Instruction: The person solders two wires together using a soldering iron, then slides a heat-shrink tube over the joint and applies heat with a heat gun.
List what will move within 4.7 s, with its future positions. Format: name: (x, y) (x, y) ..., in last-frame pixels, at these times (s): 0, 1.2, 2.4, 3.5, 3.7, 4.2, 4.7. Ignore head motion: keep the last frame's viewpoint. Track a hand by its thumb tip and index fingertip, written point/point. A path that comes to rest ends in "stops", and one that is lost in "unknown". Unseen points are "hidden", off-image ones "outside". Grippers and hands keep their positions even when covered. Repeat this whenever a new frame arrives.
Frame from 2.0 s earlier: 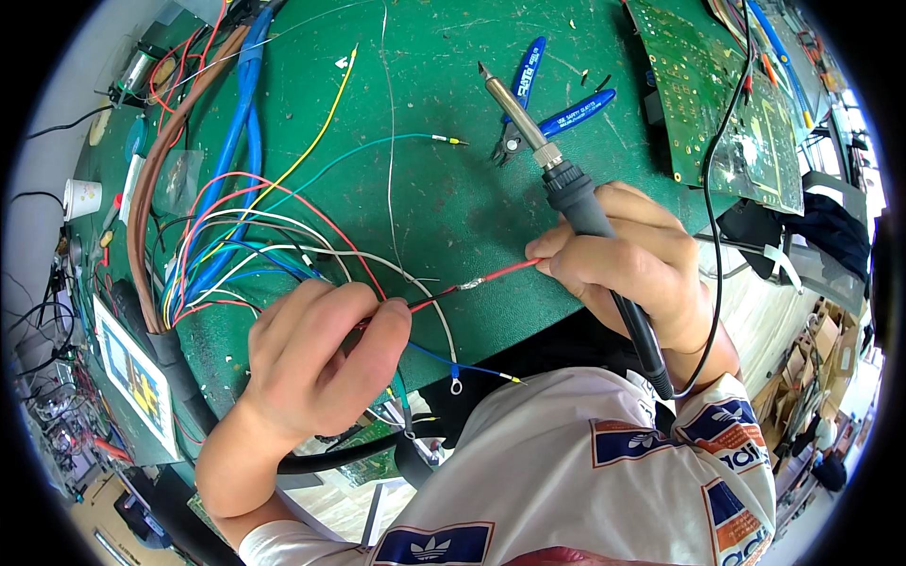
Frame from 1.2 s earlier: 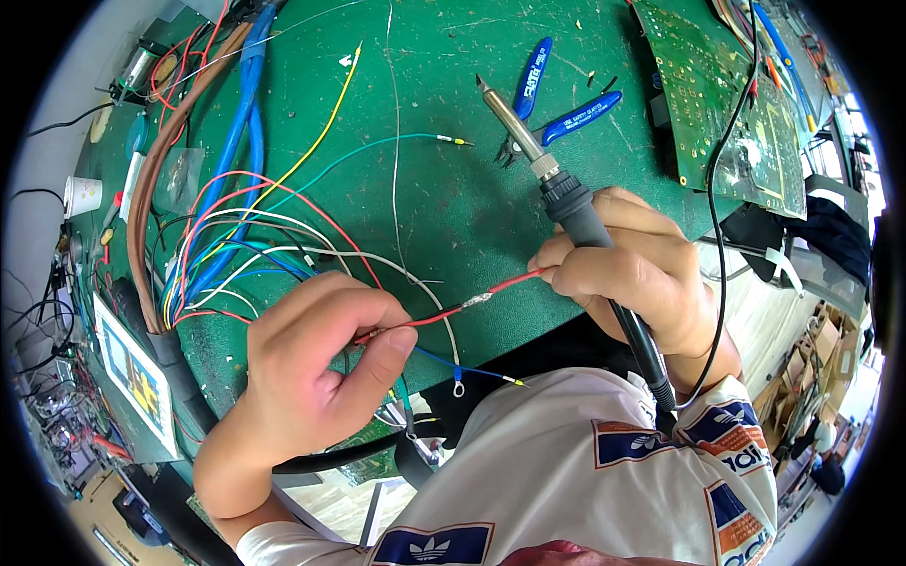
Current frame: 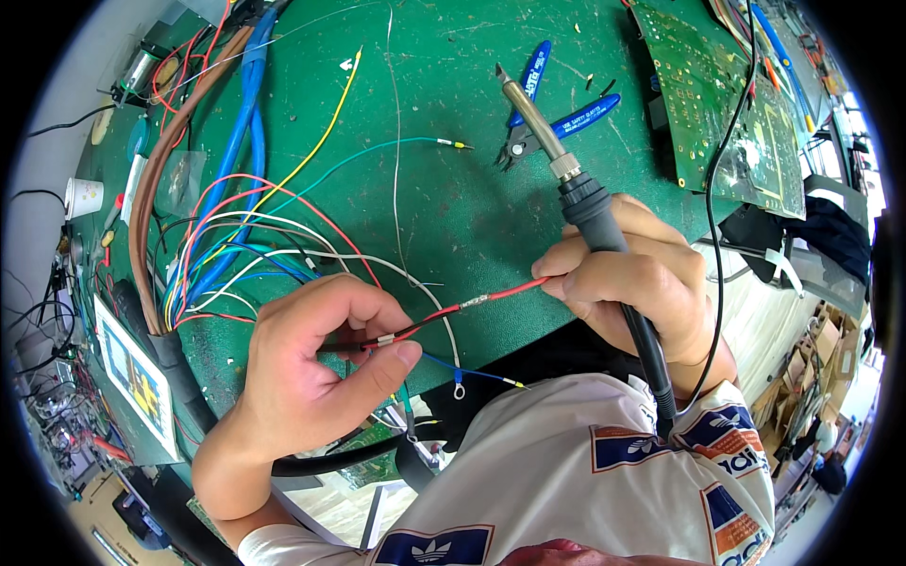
soldering iron: (595, 219) (609, 201) outside hidden hidden hidden hidden
red spliced wire: (476, 301) (485, 288) (466, 268) (464, 272) (453, 284) (494, 264) (498, 287)
black heat-shrink tube: (340, 347) (347, 330) hidden (345, 317) (327, 334) (339, 301) (365, 304)
left hand: (405, 350)/(392, 328) (404, 324)/(397, 314) (400, 303)/(391, 298) (382, 317)/(384, 298) (372, 335)/(372, 311) (332, 319)/(330, 296) (354, 318)/(358, 293)
right hand: (564, 295)/(562, 277) (552, 265)/(573, 251) outside (699, 7)/(692, 8) (537, 261)/(525, 207) (560, 248)/(551, 222) (569, 285)/(564, 262)

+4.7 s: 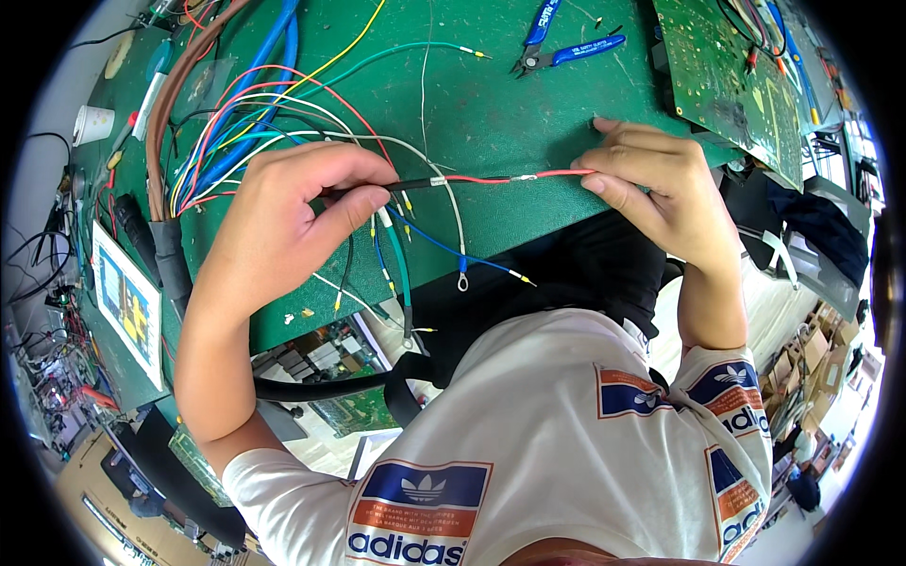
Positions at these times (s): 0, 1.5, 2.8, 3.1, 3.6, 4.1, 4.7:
red spliced wire: (522, 177) (523, 181) (531, 182) (537, 181) (550, 189) (572, 198) (572, 188)
black heat-shrink tube: (386, 187) (444, 178) (453, 185) (465, 184) (487, 192) (510, 201) (508, 193)
left hand: (374, 200)/(381, 176) (397, 190)/(398, 165) (388, 193)/(381, 174) (405, 191)/(398, 176) (428, 198)/(427, 181) (446, 208)/(449, 189) (448, 208)/(454, 181)
right hand: (590, 187)/(586, 167) (585, 199)/(592, 193) (599, 197)/(603, 187) (601, 198)/(603, 187) (597, 205)/(599, 193) (589, 209)/(592, 196) (589, 204)/(592, 187)

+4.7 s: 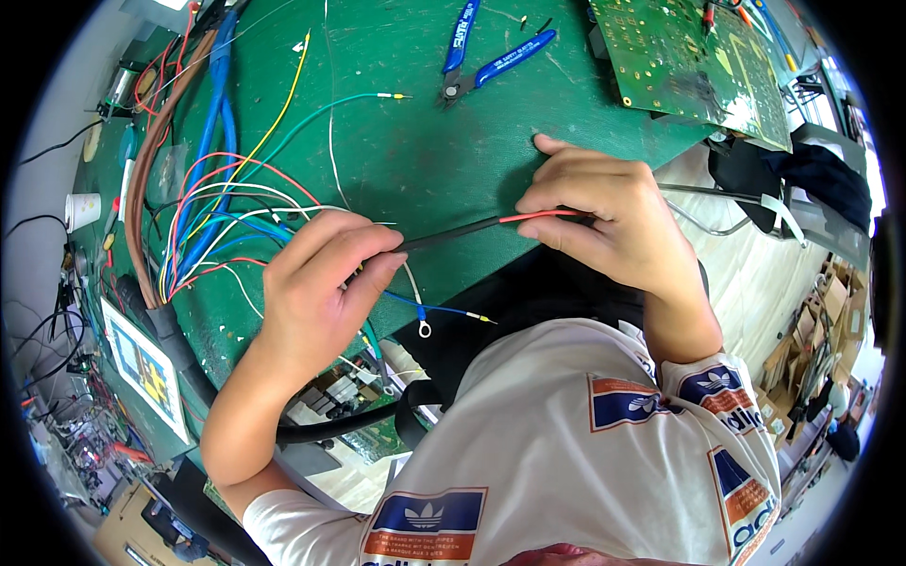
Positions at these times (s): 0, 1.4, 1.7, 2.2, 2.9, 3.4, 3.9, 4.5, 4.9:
red spliced wire: (510, 218) (478, 201) (437, 141) (382, 136) (354, 133) (360, 108) (405, 107) (391, 71) (209, 55)
black heat-shrink tube: (447, 235) (416, 213) (378, 173) (333, 167) (304, 171) (311, 147) (358, 143) (296, 142) (235, 145)
left hand: (393, 260)/(389, 237) (337, 250)/(330, 248) (311, 231)/(302, 230) (267, 231)/(268, 225) (244, 222)/(249, 226) (251, 211)/(257, 208) (288, 223)/(287, 216) (279, 219)/(293, 191) (150, 257)/(233, 138)
right hand: (532, 231)/(531, 213) (638, 50)/outside unknown

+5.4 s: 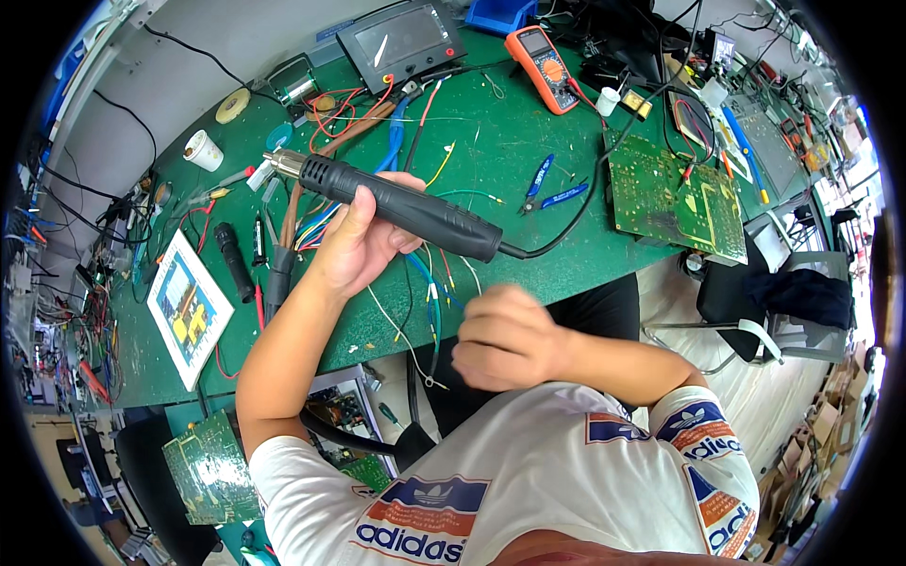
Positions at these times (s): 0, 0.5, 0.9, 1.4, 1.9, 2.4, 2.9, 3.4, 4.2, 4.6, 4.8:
red spliced wire: (423, 119) (456, 136) (480, 170) (506, 220) (510, 210) (532, 242) (538, 253) stops
black heat-shrink tube: (413, 147) (440, 164) (462, 204) (481, 239) (483, 228) (502, 253) (509, 261) stops
black heat gun: (396, 202) (409, 237) (465, 213) (637, 191) (661, 265) (644, 300) (599, 321) (581, 323) stops
left hand: (353, 184)/(423, 185) (354, 199)/(421, 214) (407, 224)/(434, 203) (430, 275)/(442, 264) (436, 263)/(436, 259) (440, 276)/(444, 268) (436, 281)/(429, 268) stops
right hand: (459, 342)/(458, 334) (406, 271)/(419, 193) (451, 242)/(462, 185) (658, 255)/(668, 177) (685, 319)/(708, 253) (661, 363)/(689, 280) (596, 371)/(629, 297) (581, 373)/(611, 303) stops

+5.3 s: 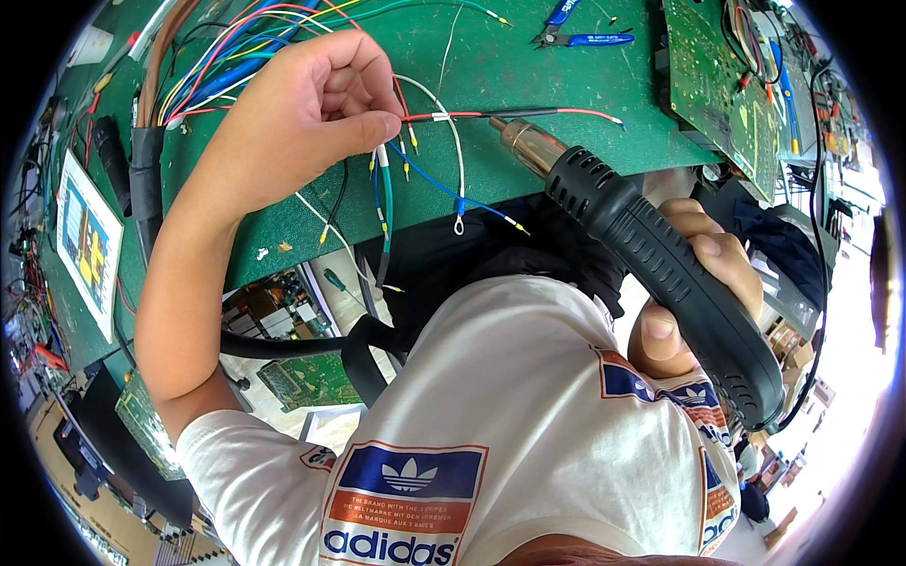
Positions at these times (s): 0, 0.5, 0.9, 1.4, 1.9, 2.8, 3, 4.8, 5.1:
right hand: (626, 324)/(712, 239) (624, 326)/(713, 237) (626, 330)/(715, 237) (629, 327)/(715, 238) (632, 319)/(717, 236) (635, 321)/(716, 236) (634, 321)/(716, 235) (638, 313)/(715, 229) (641, 312)/(717, 229)

